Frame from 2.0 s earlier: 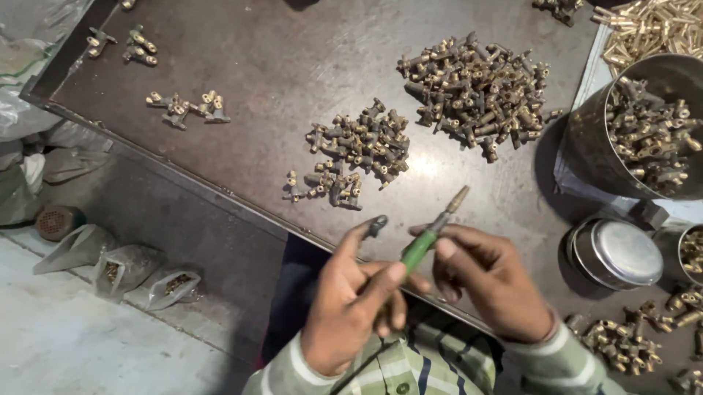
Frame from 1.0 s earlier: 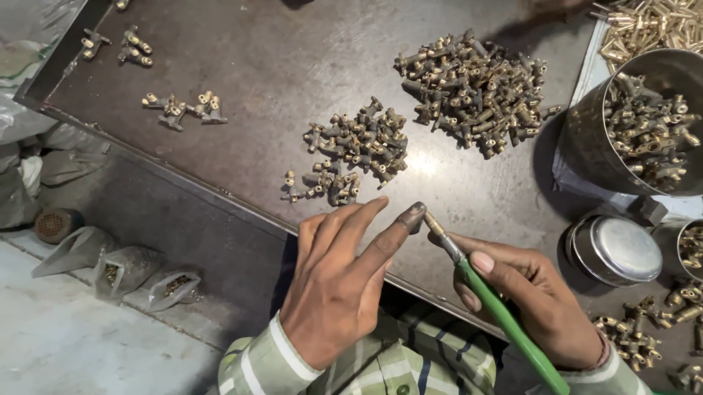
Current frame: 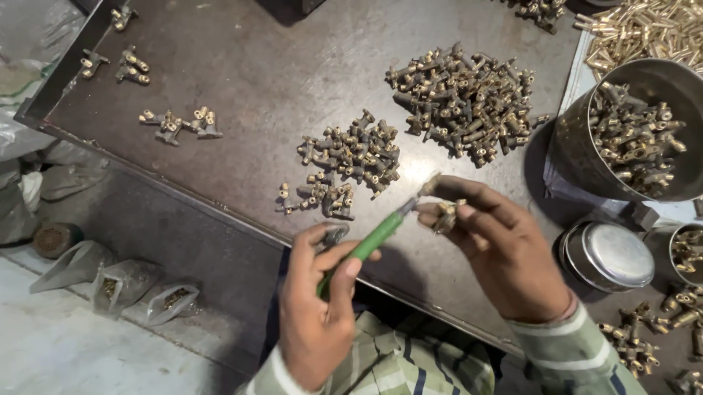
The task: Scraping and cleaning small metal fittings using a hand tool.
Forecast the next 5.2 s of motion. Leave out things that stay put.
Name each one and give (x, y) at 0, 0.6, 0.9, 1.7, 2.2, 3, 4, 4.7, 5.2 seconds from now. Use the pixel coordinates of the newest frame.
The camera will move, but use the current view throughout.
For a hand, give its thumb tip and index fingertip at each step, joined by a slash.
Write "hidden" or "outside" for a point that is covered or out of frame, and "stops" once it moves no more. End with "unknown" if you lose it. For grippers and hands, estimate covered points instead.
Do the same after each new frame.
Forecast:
green-handled screwdriver tool: (373, 240) (386, 261) (379, 260) (391, 263) (393, 274) (397, 283) (384, 274) (416, 238) (369, 225)
small brass valve fitting: (447, 216) (460, 221) (438, 228) (457, 218) (456, 225) (461, 239) (445, 243) hidden hidden
left hand: (351, 256)/(338, 226) (363, 272)/(354, 237) (353, 271)/(349, 242) (391, 277)/(369, 242) (385, 278)/(374, 247) (377, 286)/(370, 253) (365, 284)/(365, 259) (393, 256)/(395, 218) (361, 239)/(345, 199)
right hand: (465, 204)/(438, 186) (484, 206)/(452, 190) (455, 221)/(436, 214) (474, 213)/(458, 208) (477, 213)/(461, 216) (478, 236)/(463, 226) (459, 236)/(447, 229) (531, 221)/(515, 218) (462, 218)/(456, 211)

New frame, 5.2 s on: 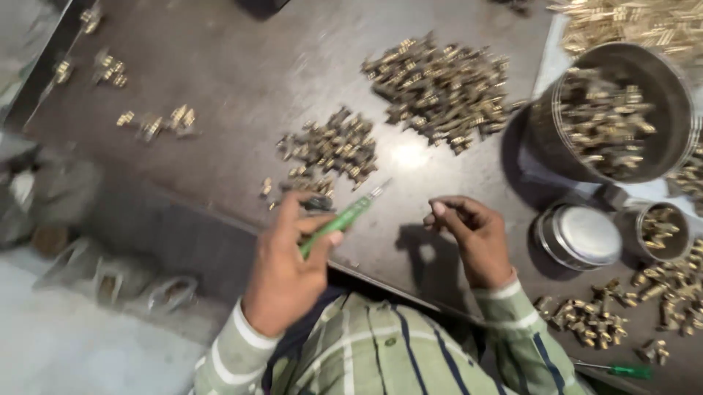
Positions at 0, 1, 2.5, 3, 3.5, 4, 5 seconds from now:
green-handled screwdriver tool: (343, 221) (275, 254) (337, 263) (435, 270) (448, 281) (452, 286) (342, 239)
small brass valve fitting: hidden (329, 209) hidden hidden hidden hidden (422, 182)
left hand: (337, 235)/(319, 197) (270, 263)/(245, 247) (323, 269)/(315, 233) (353, 272)/(342, 208) (354, 268)/(363, 204) (322, 255)/(363, 206) (325, 250)/(312, 222)
right hand: (439, 209)/(434, 203) (334, 217)/(335, 214) (382, 213)/(365, 209) (412, 241)/(397, 214) (420, 244)/(402, 224) (423, 242)/(402, 226) (444, 171)/(427, 160)

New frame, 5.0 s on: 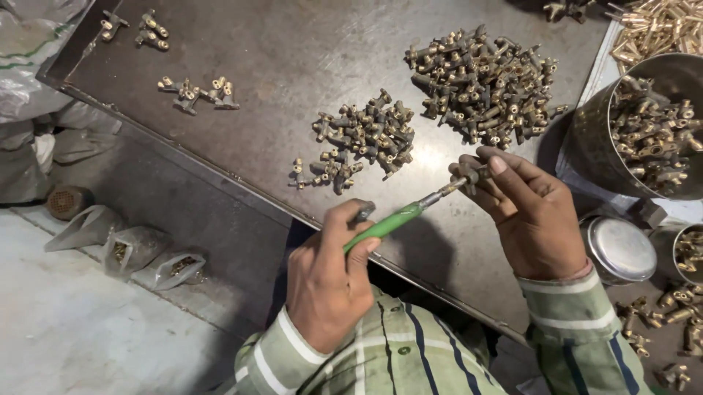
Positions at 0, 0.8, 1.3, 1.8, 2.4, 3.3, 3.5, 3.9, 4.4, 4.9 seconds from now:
green-handled screwdriver tool: (390, 223) (387, 224) (395, 223) (400, 237) (391, 232) (395, 234) (391, 219) (400, 246) (398, 232) (405, 237)
small brass valve fitting: (471, 176) (456, 183) (458, 191) (458, 197) (460, 203) (467, 198) (454, 192) (529, 167) (470, 205) (465, 203)
left hand: (370, 232)/(362, 201) (371, 238)/(357, 202) (387, 233)/(379, 205) (388, 234)/(388, 209) (379, 244)/(377, 211) (382, 237)/(376, 204) (373, 239)/(375, 217) (379, 251)/(381, 220) (386, 244)/(379, 213) (392, 237)/(391, 211)
right hand: (499, 167)/(479, 154) (483, 187)/(461, 166) (475, 191)/(459, 181) (477, 195)/(463, 185) (486, 189)/(461, 185) (495, 199)/(469, 197) (474, 191)/(457, 185) (547, 176)/(529, 168) (485, 201)/(463, 192) (479, 204)/(468, 192)

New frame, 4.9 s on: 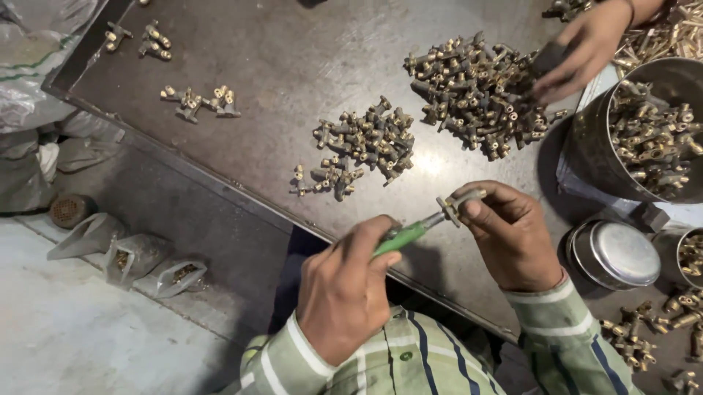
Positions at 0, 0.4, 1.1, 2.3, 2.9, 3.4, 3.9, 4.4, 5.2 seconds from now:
green-handled screwdriver tool: (399, 240) (410, 246) hidden (287, 235) (359, 238) (308, 274) (317, 256) (395, 270) (493, 300)
small brass valve fitting: hidden hidden hidden (339, 182) (396, 211) (336, 242) (348, 222) hidden hidden
left hand: (387, 241)/(384, 214) (399, 254)/(395, 221) (384, 254)/(411, 192) (283, 246)/(260, 223) (351, 254)/(349, 221) (301, 285)/(294, 263) (316, 264)/(301, 235) (388, 251)/(384, 213) (368, 256)/(419, 215)
right hand: (473, 206)/(462, 195) (497, 199)/(483, 185) (505, 184)/(465, 191) (339, 194)/(352, 185) (409, 221)/(398, 204) (351, 248)/(333, 236) (363, 215)/(357, 197) (416, 237)/(393, 230) (465, 251)/(439, 235)

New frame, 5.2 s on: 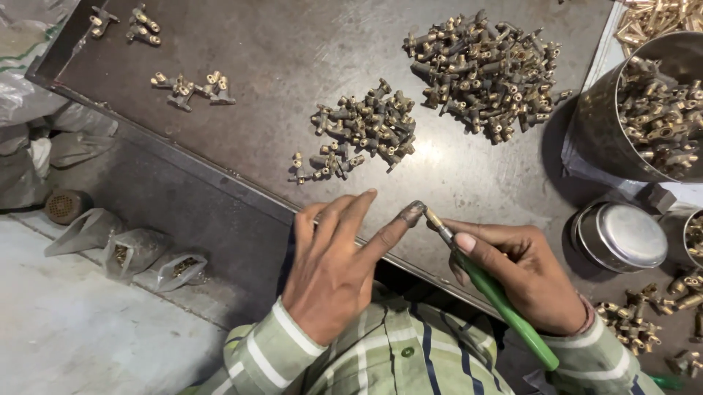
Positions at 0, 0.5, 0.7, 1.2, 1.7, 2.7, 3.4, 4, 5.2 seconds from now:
green-handled screwdriver tool: (494, 293) (475, 269) (419, 228) (391, 221) (389, 219) (395, 231) (403, 227) (400, 215) (409, 261)
small brass valve fitting: hidden hidden (461, 215) (461, 187) (460, 192) (451, 194) (453, 192) (452, 196) (479, 187)
left hand: (365, 251)/(416, 208) (397, 252)/(390, 196) (409, 249)/(391, 196) (370, 239)/(375, 216) (361, 256)/(382, 220) (373, 235)/(366, 201) (392, 232)/(392, 198) (390, 233)/(386, 206) (410, 237)/(426, 221)
right hand: (464, 244)/(438, 228) (454, 220)/(431, 210) (428, 197)/(416, 195) (485, 168)/(459, 160) (480, 166)/(450, 163) (466, 193)/(453, 187) (478, 183)/(464, 181) (474, 188)/(452, 184) (515, 179)/(494, 168)

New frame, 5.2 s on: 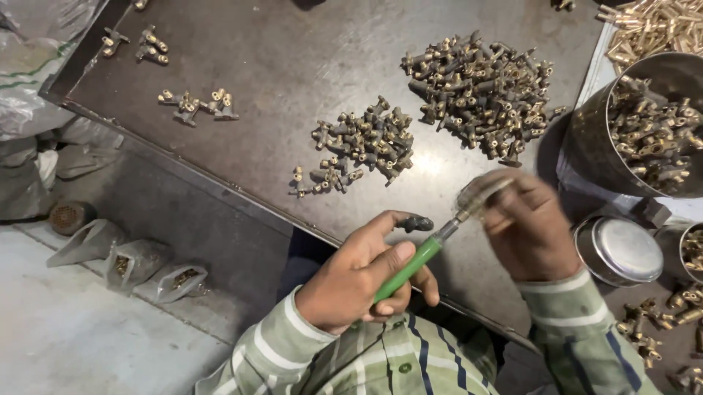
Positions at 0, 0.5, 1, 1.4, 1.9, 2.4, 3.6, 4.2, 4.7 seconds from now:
green-handled screwdriver tool: (411, 267) (399, 241) (480, 223) (277, 242) (306, 243) (383, 229) (310, 282) (373, 261) (472, 271)
small brass valve fitting: (479, 195) (438, 230) hidden hidden hidden hidden hidden hidden hidden
small brass valve fitting: hidden hidden hidden hidden (374, 180) (416, 197) (336, 250) (470, 206) hidden
left hand: (411, 243)/(428, 228) (393, 244)/(390, 200) (469, 243)/(473, 186) (278, 263)/(253, 230) (299, 254)/(276, 226) (377, 250)/(370, 212) (298, 294)/(287, 273) (361, 263)/(350, 230) (402, 268)/(384, 202)
right hand: (513, 187)/(493, 177) (481, 193)/(455, 193) (472, 219)/(457, 211) (361, 190)/(360, 179) (379, 171)/(377, 170) (414, 188)/(417, 189) (385, 221)/(380, 207) (474, 181)/(450, 180) (467, 237)/(447, 224)

